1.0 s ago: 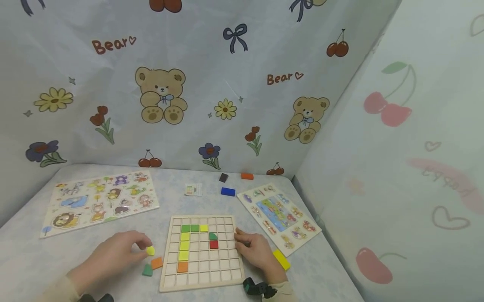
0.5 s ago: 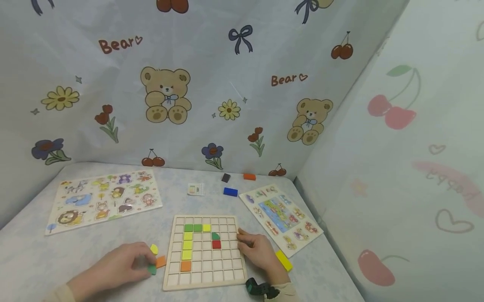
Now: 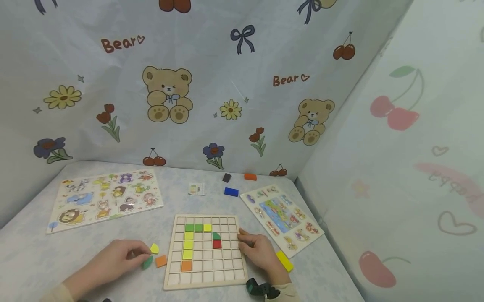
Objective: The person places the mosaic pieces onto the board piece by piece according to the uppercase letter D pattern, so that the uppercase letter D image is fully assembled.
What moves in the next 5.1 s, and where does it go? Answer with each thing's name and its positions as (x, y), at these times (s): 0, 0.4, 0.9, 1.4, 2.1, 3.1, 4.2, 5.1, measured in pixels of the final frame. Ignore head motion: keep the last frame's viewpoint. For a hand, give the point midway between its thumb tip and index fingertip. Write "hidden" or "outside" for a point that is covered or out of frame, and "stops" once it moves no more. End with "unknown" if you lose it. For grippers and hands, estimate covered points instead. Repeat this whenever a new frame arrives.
green quarter-circle mosaic piece: (147, 263) (146, 263) (170, 256) (216, 254) hidden (217, 253) stops
orange square mosaic piece: (161, 261) (161, 261) (161, 261) (161, 261) (161, 261) (161, 261) (193, 263) (197, 265)
left hand: (153, 261) (152, 265) (175, 260) (220, 262) (222, 258) (158, 242) (196, 269) (195, 258)

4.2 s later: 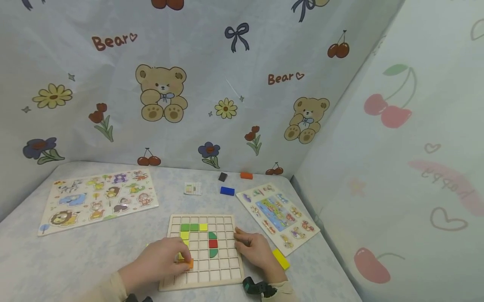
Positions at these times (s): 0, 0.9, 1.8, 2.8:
left hand: (192, 269) (191, 258) (152, 252) (155, 245)

